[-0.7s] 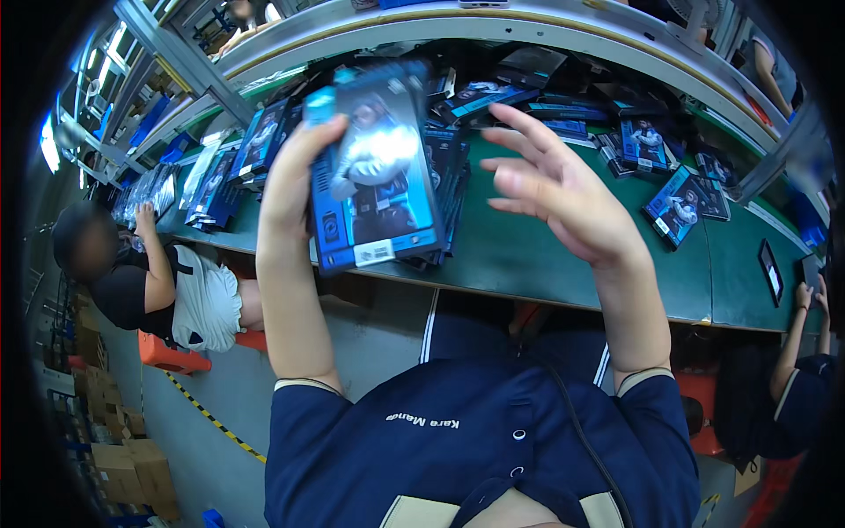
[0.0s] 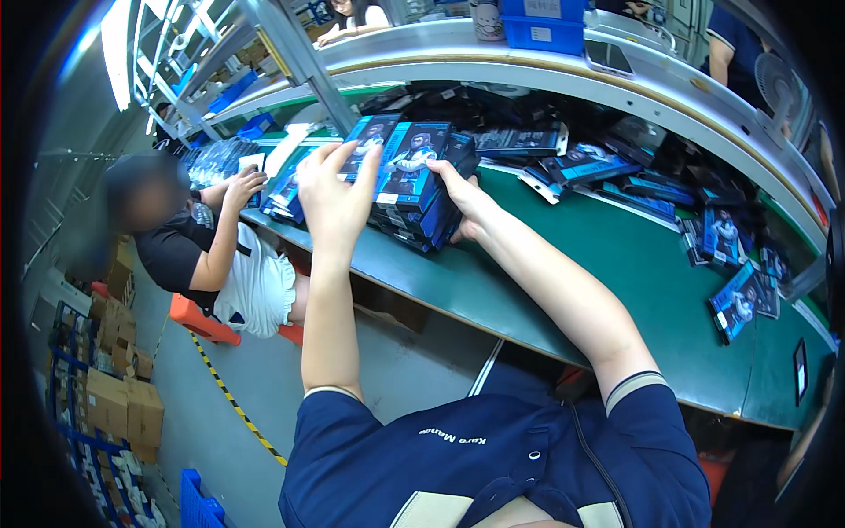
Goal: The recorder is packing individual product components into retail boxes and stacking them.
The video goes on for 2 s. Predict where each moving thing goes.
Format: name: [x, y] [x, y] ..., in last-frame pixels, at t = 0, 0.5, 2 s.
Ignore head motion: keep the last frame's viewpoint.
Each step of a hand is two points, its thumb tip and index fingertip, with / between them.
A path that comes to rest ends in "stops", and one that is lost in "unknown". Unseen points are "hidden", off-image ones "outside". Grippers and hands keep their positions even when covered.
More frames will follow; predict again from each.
small bundle of blue retail boxes: [411, 165] [346, 165] hidden
tall stack of blue retail boxes: [429, 218] [365, 207] hidden
left hand: [373, 155]/[349, 145] [321, 176]/[307, 166] [654, 393]/[680, 392]
right hand: [423, 162]/[466, 179] [362, 160]/[406, 173] outside

